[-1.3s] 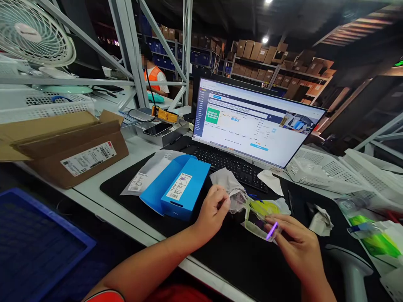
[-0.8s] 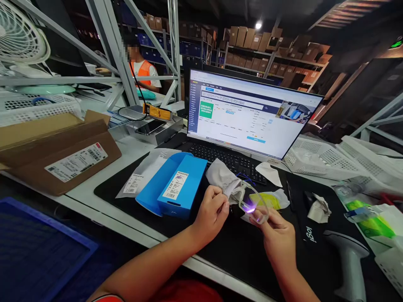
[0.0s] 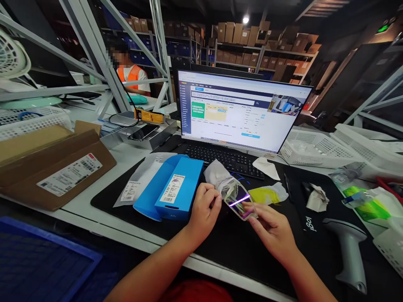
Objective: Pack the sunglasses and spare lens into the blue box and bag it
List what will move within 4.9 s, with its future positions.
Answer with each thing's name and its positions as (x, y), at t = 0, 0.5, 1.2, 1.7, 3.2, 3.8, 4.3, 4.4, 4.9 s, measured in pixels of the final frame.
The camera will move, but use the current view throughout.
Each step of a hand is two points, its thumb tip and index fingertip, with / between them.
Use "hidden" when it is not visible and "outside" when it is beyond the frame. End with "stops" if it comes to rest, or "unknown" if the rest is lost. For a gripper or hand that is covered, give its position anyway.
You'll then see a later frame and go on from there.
clear-framed sunglasses: (237, 200) (237, 202) (232, 199) (227, 192) (222, 195) hidden hidden hidden hidden
grey drawstring pouch: (217, 174) (219, 177) (219, 177) (216, 176) (215, 176) (213, 175) (215, 179) (217, 181) (214, 182)
left hand: (218, 195)/(221, 199) (221, 201)/(223, 206) (218, 198)/(221, 201) (215, 195)/(217, 202) (214, 189)/(216, 191) (220, 198)/(222, 202) (216, 203)/(215, 192) (211, 197)/(208, 183) (220, 205)/(226, 206)
right hand: (250, 217)/(243, 210) (252, 213)/(244, 204) (246, 208)/(240, 202) (240, 200)/(236, 196) (229, 200)/(227, 196) (225, 198)/(224, 198) (227, 191)/(222, 192) (229, 191)/(223, 195) (228, 196)/(225, 205)

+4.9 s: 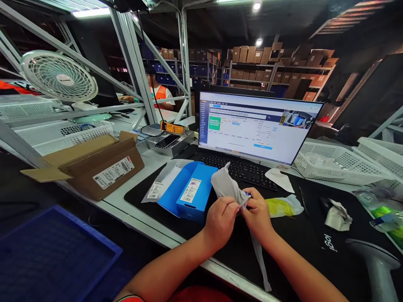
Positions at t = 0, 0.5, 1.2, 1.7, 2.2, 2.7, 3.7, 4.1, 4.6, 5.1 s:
grey drawstring pouch: (227, 186) (234, 188) (234, 188) (237, 190) (242, 188) (256, 200) (236, 197) (235, 215) (239, 221) (244, 222)
black glasses case: hidden hidden (236, 212) (236, 212) (236, 212) (236, 212) (249, 234) (246, 240) (241, 237) (244, 233)
left hand: (233, 206)/(238, 208) (230, 216)/(222, 202) (220, 228)/(221, 232) (206, 226)/(205, 231) (226, 182)/(220, 189) (247, 185)/(244, 191) (235, 225)/(237, 227) (241, 243)/(238, 234) (233, 243)/(229, 228) (229, 238)/(230, 217)
right hand: (240, 201)/(237, 209) (236, 198)/(235, 201) (242, 200)/(246, 204) (279, 178)/(276, 179) (296, 171)/(292, 167) (247, 197)/(261, 171) (240, 206)/(237, 186) (245, 223)/(232, 206) (238, 232)/(237, 224) (264, 220)/(255, 217)

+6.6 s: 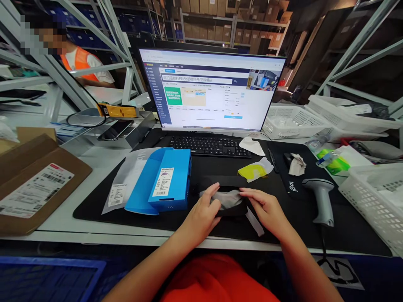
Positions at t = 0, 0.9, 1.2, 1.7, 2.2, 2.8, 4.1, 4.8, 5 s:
grey drawstring pouch: (227, 199) (227, 187) (232, 176) (209, 159) (205, 163) (197, 164) (210, 162) stops
black glasses case: (229, 206) (229, 204) (232, 194) (221, 179) stops
left hand: (215, 213)/(218, 212) (212, 209)/(219, 203) (207, 197)/(212, 195) (229, 189)/(216, 174) (214, 174)/(210, 169) (206, 178)/(208, 176) (201, 177)/(207, 177) (204, 176)/(210, 172) (203, 174)/(210, 175)
right hand: (250, 197)/(239, 195) (233, 183)/(233, 177) (246, 167)/(248, 162) (223, 153)/(228, 152) (220, 180)/(211, 159) (216, 181)/(205, 172) (224, 169)/(218, 171) (226, 171)/(220, 176) (224, 172)/(220, 174)

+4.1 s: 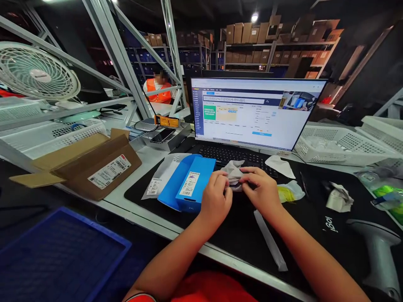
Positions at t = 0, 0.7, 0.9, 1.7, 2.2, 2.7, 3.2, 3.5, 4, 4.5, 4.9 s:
clear-framed sunglasses: hidden hidden hidden hidden hidden hidden (243, 168) (264, 156) (252, 155) (254, 143) (307, 112)
grey drawstring pouch: (233, 173) (234, 173) (233, 173) (229, 177) (230, 170) (225, 179) (202, 175) (194, 173) stops
left hand: (223, 185)/(229, 187) (226, 185)/(232, 182) (225, 183)/(231, 185) (227, 194)/(232, 199) (202, 160)/(206, 159) (209, 166)/(207, 167) unknown
right hand: (246, 182)/(240, 183) (248, 184)/(241, 188) (246, 186)/(241, 187) (244, 193)/(240, 194) (246, 185)/(246, 185) (244, 200)/(245, 192) (261, 175)/(257, 175) (282, 158)/(276, 158) (275, 157)/(267, 159) (278, 160)/(278, 161) (318, 143)/(317, 143)

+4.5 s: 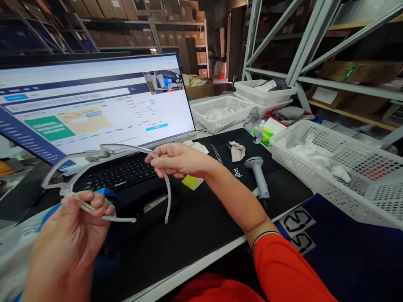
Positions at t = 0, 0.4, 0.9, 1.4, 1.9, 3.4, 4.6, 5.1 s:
clear-framed sunglasses: (101, 157) (124, 97) (147, 95) (140, 91) (123, 121) (108, 170) (130, 217) (113, 200)
narrow white protective sleeve: hidden hidden hidden (188, 192) (95, 243) outside (46, 271) (36, 252)
left hand: (82, 188)/(97, 196) (191, 202)/(195, 199) (244, 199)/(248, 196) (183, 193)/(182, 194) (127, 212)/(131, 212) (52, 231)/(93, 216) (47, 281)/(68, 269) (73, 238)/(70, 236)
right hand: (148, 161)/(149, 163) (171, 126)/(171, 126) (183, 117)/(184, 119) (182, 121)/(185, 120) (158, 148)/(160, 143) (153, 175)/(157, 171) (158, 201)/(166, 201) (131, 188)/(141, 182)

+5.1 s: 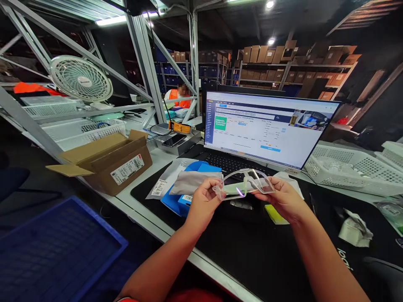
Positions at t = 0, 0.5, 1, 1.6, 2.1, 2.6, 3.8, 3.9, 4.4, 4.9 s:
clear-framed sunglasses: (246, 184) (260, 170) (234, 183) (231, 188) (223, 199) (239, 192) hidden hidden hidden hidden
grey drawstring pouch: (192, 182) (192, 183) (193, 182) (193, 185) (184, 190) (206, 178) (227, 188) (225, 187) (226, 190) (227, 193)
narrow white protective sleeve: (234, 189) (254, 175) (237, 184) (232, 189) (225, 199) hidden hidden hidden hidden hidden
left hand: (225, 189)/(219, 186) (217, 187)/(216, 187) (210, 189)/(211, 196) (208, 189)/(210, 195) (213, 189)/(214, 197) (227, 195)/(229, 199) (239, 215)/(242, 217) (237, 216)/(239, 218) (233, 218)/(227, 212) (240, 244)/(229, 251)
right hand: (261, 185)/(259, 184) (278, 177)/(280, 178) (250, 187)/(251, 185) (241, 191)/(238, 190) (233, 200)/(228, 198) (240, 192)/(236, 190) (245, 194)/(241, 199) (242, 195)/(237, 197) (240, 196)/(240, 204) (237, 200)/(241, 203)

